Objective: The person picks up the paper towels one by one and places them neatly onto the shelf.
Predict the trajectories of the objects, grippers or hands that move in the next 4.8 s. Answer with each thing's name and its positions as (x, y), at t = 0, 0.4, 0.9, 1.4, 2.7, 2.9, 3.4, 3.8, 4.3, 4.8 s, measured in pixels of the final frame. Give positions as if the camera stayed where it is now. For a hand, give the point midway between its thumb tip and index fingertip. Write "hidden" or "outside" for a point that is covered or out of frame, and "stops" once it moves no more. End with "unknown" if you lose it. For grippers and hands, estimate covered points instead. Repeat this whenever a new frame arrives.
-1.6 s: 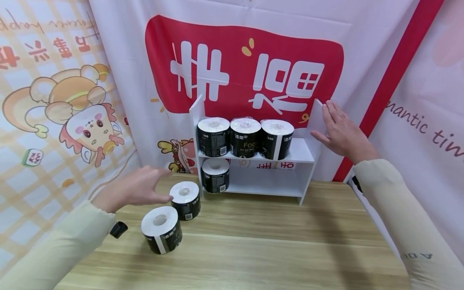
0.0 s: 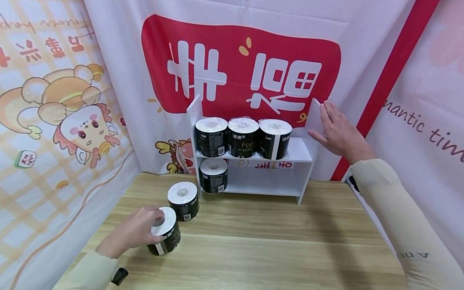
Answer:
paper roll in black wrapper: (162, 231) (163, 232) (163, 231) (164, 231) (164, 231) (166, 231) (175, 227) (186, 222) (207, 211) (224, 199)
left hand: (161, 231) (162, 232) (162, 232) (161, 233) (158, 233) (159, 233) (168, 228) (181, 223) (201, 213) (220, 201)

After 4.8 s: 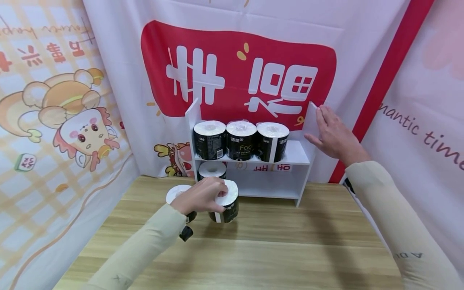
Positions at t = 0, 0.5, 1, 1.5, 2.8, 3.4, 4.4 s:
paper roll in black wrapper: (223, 201) (233, 193) (237, 187) (238, 183) stops
left hand: (218, 203) (229, 195) (234, 189) (235, 186) (236, 185) (238, 184) (239, 178)

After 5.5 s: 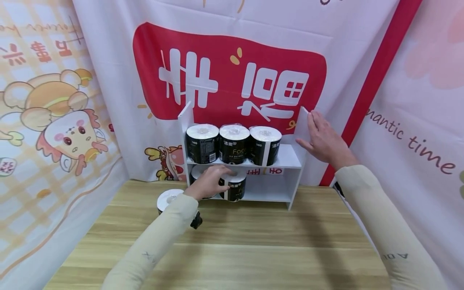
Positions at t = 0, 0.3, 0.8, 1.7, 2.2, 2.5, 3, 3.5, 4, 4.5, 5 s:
left hand: (228, 180) (222, 179) (205, 179) (175, 192) (171, 202) (171, 204) (172, 207) stops

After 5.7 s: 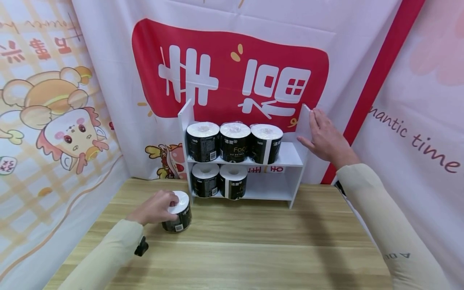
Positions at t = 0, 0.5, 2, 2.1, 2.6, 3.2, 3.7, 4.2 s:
paper roll in black wrapper: (176, 212) (179, 213) (211, 210) (214, 210) (233, 210) (247, 201) (253, 195) (258, 190)
left hand: (173, 212) (178, 213) (207, 212) (211, 211) (228, 211) (242, 203) (248, 199) (253, 196)

